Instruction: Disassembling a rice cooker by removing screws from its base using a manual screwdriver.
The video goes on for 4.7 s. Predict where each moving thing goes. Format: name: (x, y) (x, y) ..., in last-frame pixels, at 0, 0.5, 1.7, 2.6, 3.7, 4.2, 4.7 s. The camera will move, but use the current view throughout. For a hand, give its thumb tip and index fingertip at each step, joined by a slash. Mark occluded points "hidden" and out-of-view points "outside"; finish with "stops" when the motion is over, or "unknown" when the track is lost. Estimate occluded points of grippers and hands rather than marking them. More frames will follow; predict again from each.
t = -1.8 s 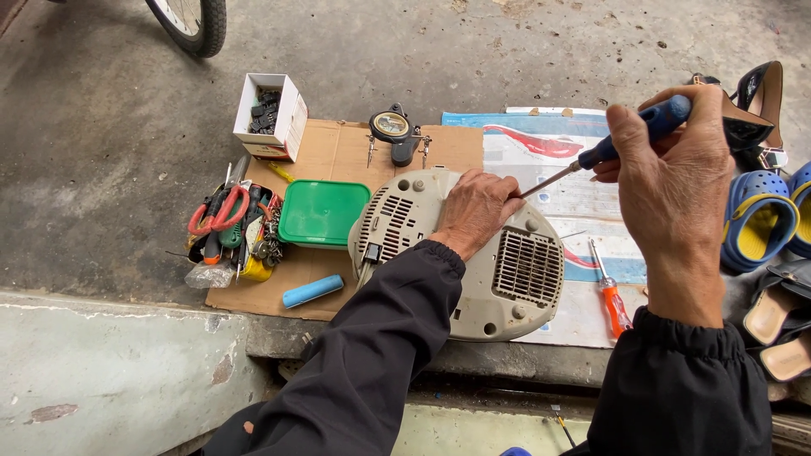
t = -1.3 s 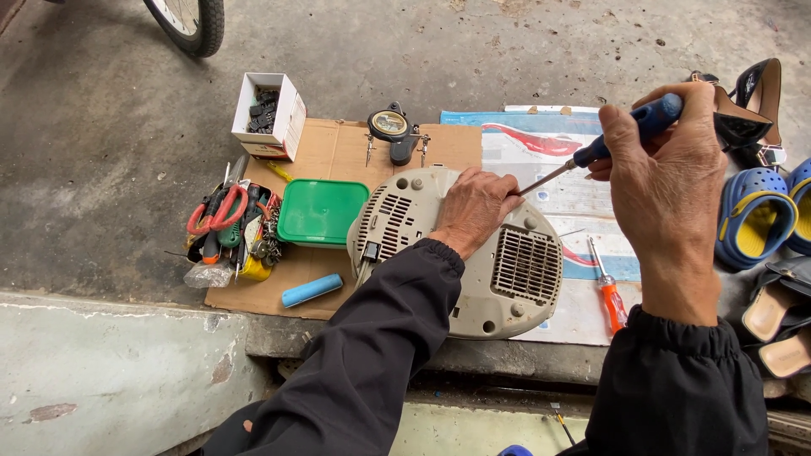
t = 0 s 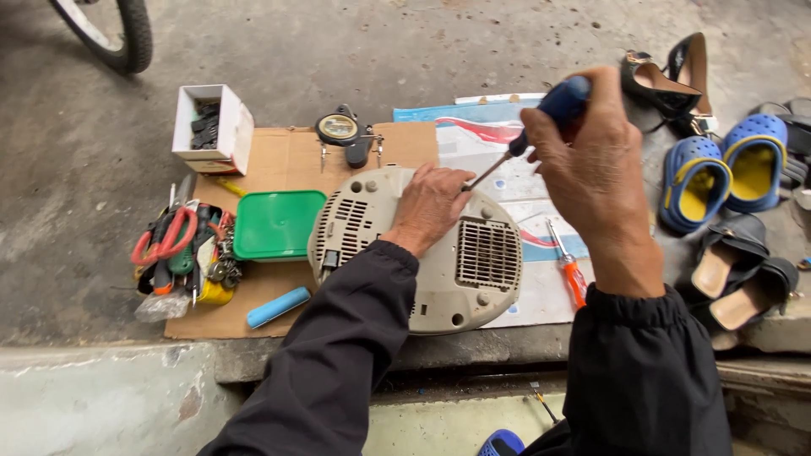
left hand: (466, 194)/(469, 180) (480, 185)/(466, 188) (477, 186)/(460, 185) (480, 183)/(464, 184) (480, 184)/(464, 182) (480, 179)/(466, 180) (481, 180)/(486, 158)
right hand: (527, 114)/(559, 93) (531, 130)/(552, 110) (536, 96)/(568, 102) (529, 68)/(584, 96) (540, 94)/(564, 100) (535, 93)/(559, 58) (537, 125)/(536, 119)

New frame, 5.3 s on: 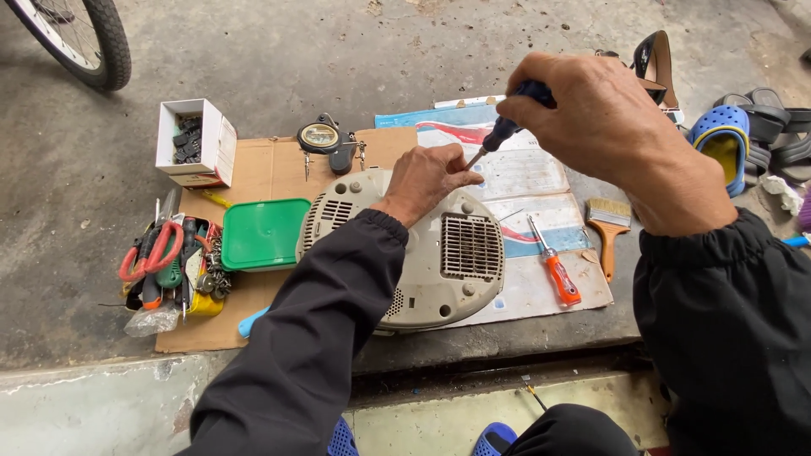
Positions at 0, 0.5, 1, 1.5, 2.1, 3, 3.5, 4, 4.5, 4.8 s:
long blue-handled screwdriver: (495, 138) (494, 137) (489, 127) (486, 128) (493, 135) (488, 135) (511, 122) (503, 225) (319, 321) (285, 312)
left hand: (478, 180)/(462, 178) (484, 170)/(471, 164) (482, 160)/(470, 161) (473, 160)/(471, 152) (484, 165)/(469, 158) (481, 167)/(465, 164) (455, 185)/(456, 182) (342, 280)/(347, 271) (309, 325)/(281, 267) (317, 316)/(286, 258)
right hand: (509, 104)/(518, 96) (495, 69)/(537, 62) (496, 95)/(510, 82) (495, 97)/(500, 82) (498, 62)/(525, 76) (488, 80)/(518, 52) (525, 78)/(545, 39) (595, 158)/(597, 153) (331, 268)/(351, 253) (291, 277)/(301, 246)

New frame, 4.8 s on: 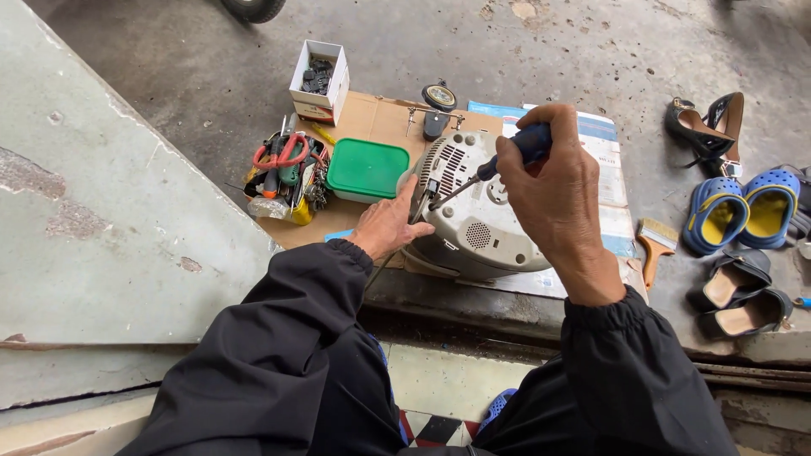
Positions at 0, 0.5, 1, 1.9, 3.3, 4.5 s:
long blue-handled screwdriver: (490, 168) (485, 167) (470, 164) (482, 163) (468, 153) (474, 164)
right hand: (507, 143)/(531, 119) (497, 152)/(518, 115) (477, 152)/(488, 116) (476, 135)/(517, 126) (450, 158)/(460, 138) (438, 196)/(440, 194)

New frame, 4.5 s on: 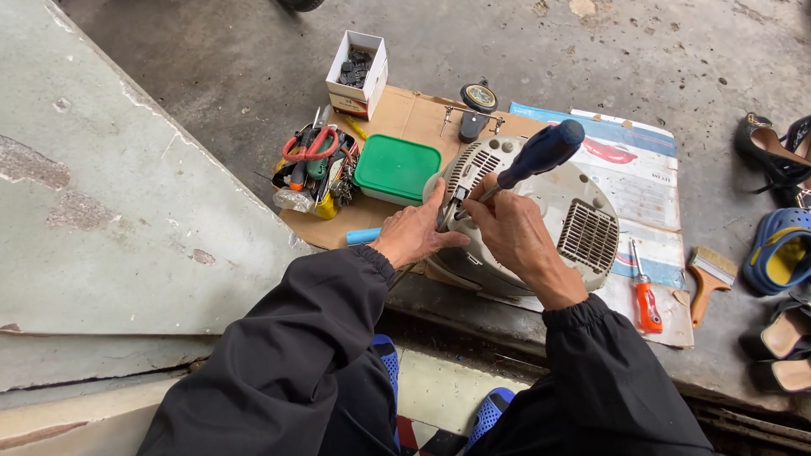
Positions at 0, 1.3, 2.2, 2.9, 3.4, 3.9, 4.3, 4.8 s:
long blue-handled screwdriver: (512, 176) (519, 172) (518, 175) (519, 176) (524, 161) (524, 165) (524, 173) (521, 175)
left hand: (466, 236)/(439, 180) (466, 236)/(438, 181) (466, 239)/(438, 182) (551, 204)/(545, 130) (557, 180)/(536, 146) (561, 173)/(524, 147) (539, 187)/(536, 164) (546, 190)/(523, 160)
right hand: (470, 208)/(471, 205) (471, 203)/(473, 203) (471, 205)/(473, 205) (470, 210)/(469, 201) (523, 210)/(516, 194) (538, 133)/(575, 129) (562, 173)/(548, 157) (543, 159)/(565, 141)

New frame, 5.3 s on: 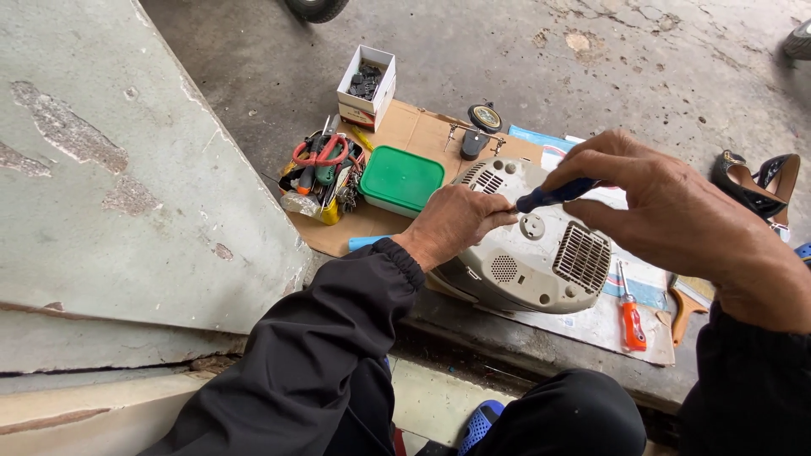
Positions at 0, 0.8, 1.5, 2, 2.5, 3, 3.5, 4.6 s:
right hand: (568, 215)/(552, 187) (556, 197)/(545, 191) (548, 160)/(599, 182) (573, 203)/(560, 201) (552, 169)/(584, 180) (555, 155)/(588, 146) (555, 178)/(561, 152) (538, 157)/(571, 113)

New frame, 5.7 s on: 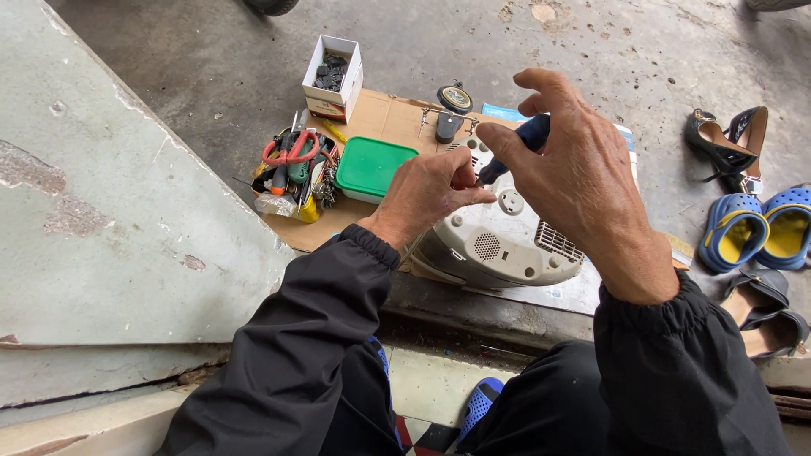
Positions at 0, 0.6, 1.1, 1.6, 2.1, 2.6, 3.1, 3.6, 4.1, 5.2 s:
long blue-handled screwdriver: (490, 172) (500, 171) (604, 74) (529, 96) (519, 97) (506, 121) (502, 111) (500, 110) (504, 107) (490, 106)
beige rice cooker: (499, 214) (499, 214) (499, 214) (506, 209) (513, 213) stops
left hand: (489, 200)/(466, 187) (462, 198)/(441, 179) (471, 197)/(441, 142) (477, 182)/(455, 130) (486, 207)/(450, 153) (476, 225)/(435, 168) stops
right hand: (486, 135)/(523, 80) (460, 189)/(463, 183) (539, 85)/(534, 89) (488, 116)/(486, 119) (479, 130)/(474, 128) (468, 154)/(463, 151) (465, 147)/(464, 152) (461, 145)/(460, 151) stops

